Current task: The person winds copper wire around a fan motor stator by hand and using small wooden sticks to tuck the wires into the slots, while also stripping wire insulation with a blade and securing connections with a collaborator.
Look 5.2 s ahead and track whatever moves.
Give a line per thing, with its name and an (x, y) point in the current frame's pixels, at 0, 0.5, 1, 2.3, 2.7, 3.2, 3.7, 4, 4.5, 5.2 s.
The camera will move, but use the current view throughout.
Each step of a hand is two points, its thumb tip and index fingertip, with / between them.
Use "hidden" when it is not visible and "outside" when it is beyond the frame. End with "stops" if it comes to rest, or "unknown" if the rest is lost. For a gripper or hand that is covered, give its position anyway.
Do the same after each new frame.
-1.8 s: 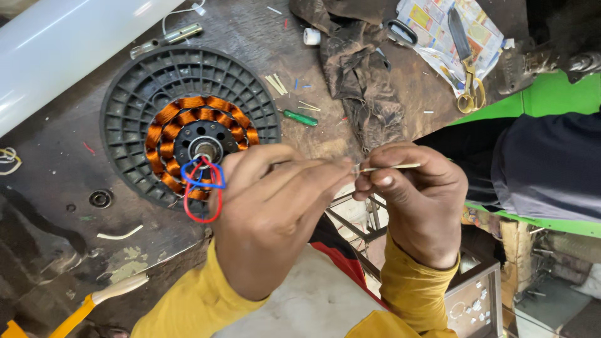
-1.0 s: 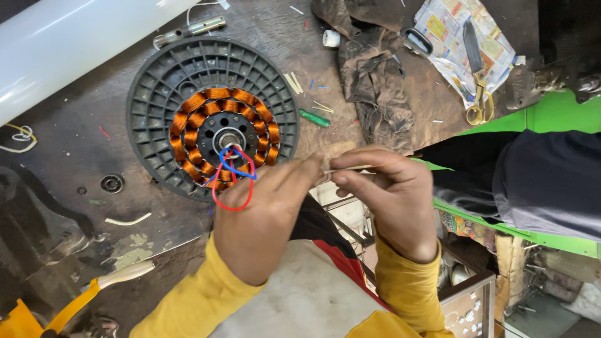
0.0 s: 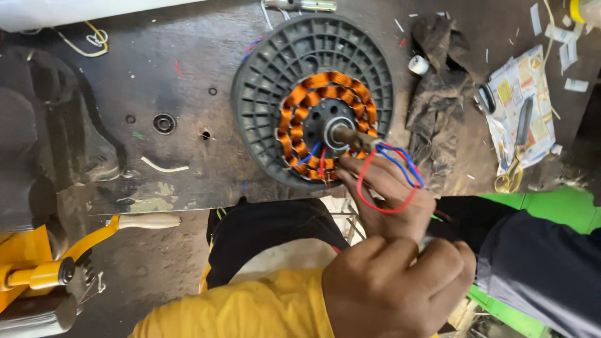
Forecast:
fan motor stator with copper coils: (328, 127) (328, 127) (328, 127) (328, 130) (328, 132) (328, 133) (321, 121) (330, 127) (343, 122) (343, 122)
thin cream stick: (418, 201) (390, 199) hidden (407, 190) hidden hidden hidden hidden (417, 261) (459, 262)
loose copper wire strand: hidden hidden hidden hidden hidden hidden (342, 195) (333, 204) (400, 234) (478, 249)
left hand: (448, 263)/(450, 234) (430, 263)/(429, 249) (337, 188)/(339, 163) (346, 189)/(342, 181) (334, 206)/(339, 181) (290, 190)/(303, 175) (308, 196)/(321, 182) (299, 184)/(310, 170) (377, 245)/(396, 237) (458, 250)/(465, 241)
right hand: (351, 173)/(358, 158) (349, 176)/(359, 157) (356, 187)/(359, 166) (394, 186)/(393, 174) (392, 201)/(392, 191) (332, 212)/(344, 199) (342, 198)/(353, 194) (341, 229)/(348, 224) (397, 268)/(396, 263) (457, 265)/(456, 251)

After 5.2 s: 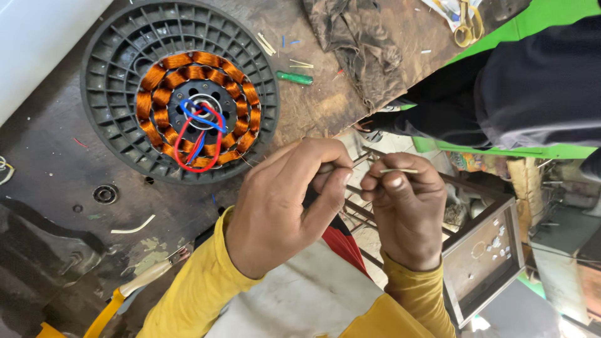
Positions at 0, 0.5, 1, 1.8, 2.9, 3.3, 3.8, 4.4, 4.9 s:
thin cream stick: (398, 171) (384, 170) (384, 171) (383, 171) (351, 152) (349, 160) (345, 171) (356, 174) (401, 173)
loose copper wire strand: (359, 161) (343, 164) (346, 165) (357, 165) (311, 165) (297, 165) (328, 190) (320, 147) (331, 146)
left hand: (343, 173)/(339, 162) (351, 166)/(345, 158) (352, 166)/(347, 160) (345, 171)/(348, 153) (257, 208)/(270, 169) (271, 195)/(280, 167) (318, 203)/(317, 185) (350, 185)/(345, 169) (365, 175)/(356, 160)
right hand: (396, 176)/(392, 162) (380, 177)/(377, 163) (378, 178)/(377, 167) (373, 174)/(376, 162) (366, 168)/(361, 154) (311, 177)/(321, 151) (340, 190)/(343, 175) (371, 173)/(375, 162) (409, 184)/(396, 165)

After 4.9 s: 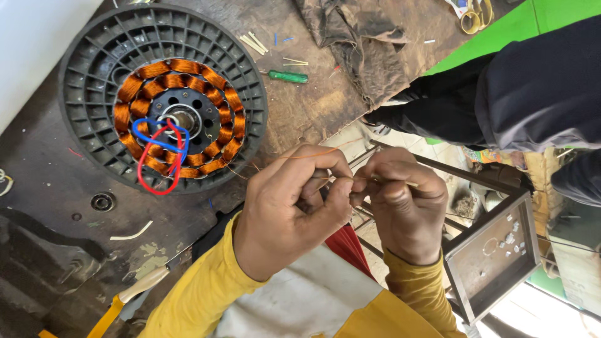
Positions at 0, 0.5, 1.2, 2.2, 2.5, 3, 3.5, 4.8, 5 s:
thin cream stick: (390, 181) (385, 176) (369, 175) (335, 176) (323, 179) (276, 181) (201, 179) hidden hidden
loose copper wire strand: (315, 154) (309, 160) (297, 160) (295, 187) (339, 156) (314, 159) (262, 171) hidden hidden
left hand: (347, 186)/(338, 170) (347, 185)/(339, 166) (325, 181)/(330, 164) (268, 202)/(258, 173) (280, 200)/(272, 170) (235, 200)/(220, 173) (165, 199)/(98, 187) (178, 194)/(163, 181) (189, 191)/(175, 180)
right hand: (398, 193)/(385, 173) (384, 183)/(381, 166) (360, 180)/(363, 168) (327, 183)/(327, 168) (314, 186)/(313, 170) (265, 189)/(265, 170) (193, 183)/(183, 167) (203, 187)/(195, 174) (234, 182)/(219, 171)

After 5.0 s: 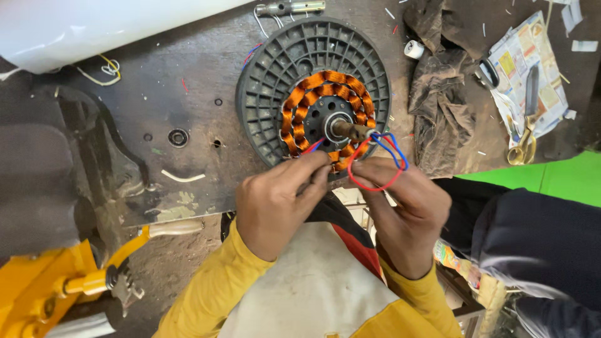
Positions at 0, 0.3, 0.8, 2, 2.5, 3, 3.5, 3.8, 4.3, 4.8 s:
thin cream stick: (414, 112) (414, 112) hidden (413, 215) (424, 251) (505, 223) (512, 223) (504, 225) (503, 224) (499, 223)
loose copper wire strand: hidden (390, 199) (390, 199) (381, 218) (390, 215) (429, 200) (438, 201) (442, 200) (432, 199) (434, 199)
left hand: (323, 171)/(324, 158) (314, 191)/(298, 166) (317, 170)/(287, 143) (387, 287)/(411, 264) (367, 216)/(384, 200) (446, 219)/(448, 210) (466, 216)/(468, 210) (468, 215)/(467, 209) (466, 214)/(469, 207) (463, 214)/(470, 204)
right hand: (361, 182)/(362, 168) (448, 144)/(450, 129) (409, 130)/(414, 126) (394, 199)/(396, 188) (403, 234)/(405, 229) (482, 225)/(478, 207) (484, 221)/(488, 213) (478, 225)/(479, 217) (480, 225)/(480, 217) (472, 224)/(476, 219)

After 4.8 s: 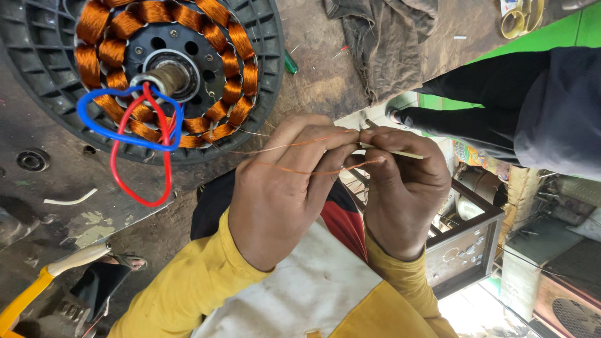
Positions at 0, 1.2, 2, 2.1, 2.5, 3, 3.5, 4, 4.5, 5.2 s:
thin cream stick: (394, 151) (342, 151) (270, 166) (252, 163) hidden hidden hidden hidden (254, 137) (239, 144)
loose copper wire strand: (310, 142) (305, 167) (318, 140) (322, 140) (344, 139) (342, 139) (346, 146) (340, 168) (300, 114) (280, 111)
left hand: (342, 154)/(347, 137) (260, 170)/(269, 141) (181, 202)/(146, 188) (180, 199)/(145, 183) (192, 174)/(179, 132) (198, 165)/(175, 135) (190, 152)/(174, 125) (195, 159)/(177, 128) (189, 155)/(170, 138) (187, 154)/(173, 140)
right hand: (379, 155)/(384, 147) (327, 155)/(330, 142) (227, 150)/(224, 135) (223, 146)/(219, 134) (222, 137)/(223, 124) (220, 144)/(218, 125) (222, 137)/(219, 124) (230, 141)/(217, 124) (250, 141)/(245, 126) (229, 135)/(219, 123)

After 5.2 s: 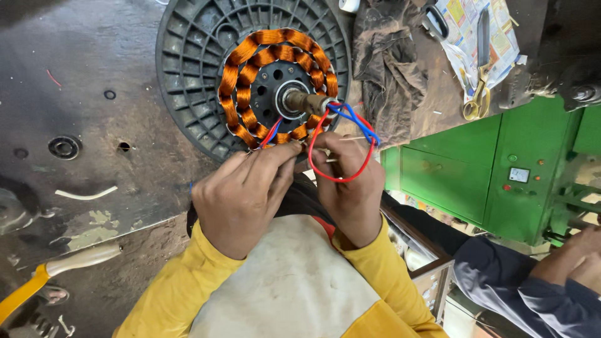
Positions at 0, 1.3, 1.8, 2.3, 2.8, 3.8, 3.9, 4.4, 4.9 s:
thin cream stick: (329, 160) hidden hidden hidden (419, 189) hidden hidden hidden hidden
loose copper wire strand: (352, 139) (352, 131) (368, 144) (387, 159) (409, 178) (351, 179) (349, 179) (350, 173) (336, 178)
left hand: (291, 161)/(292, 147) (321, 173)/(338, 147) unknown
right hand: (317, 151)/(321, 140) (325, 150)/(330, 133) (398, 211)/(382, 194) (376, 192)/(371, 179) (418, 194)/(418, 182) (395, 155)/(394, 150) (383, 141)/(379, 137) (365, 169)/(363, 154) (352, 195)/(370, 180)

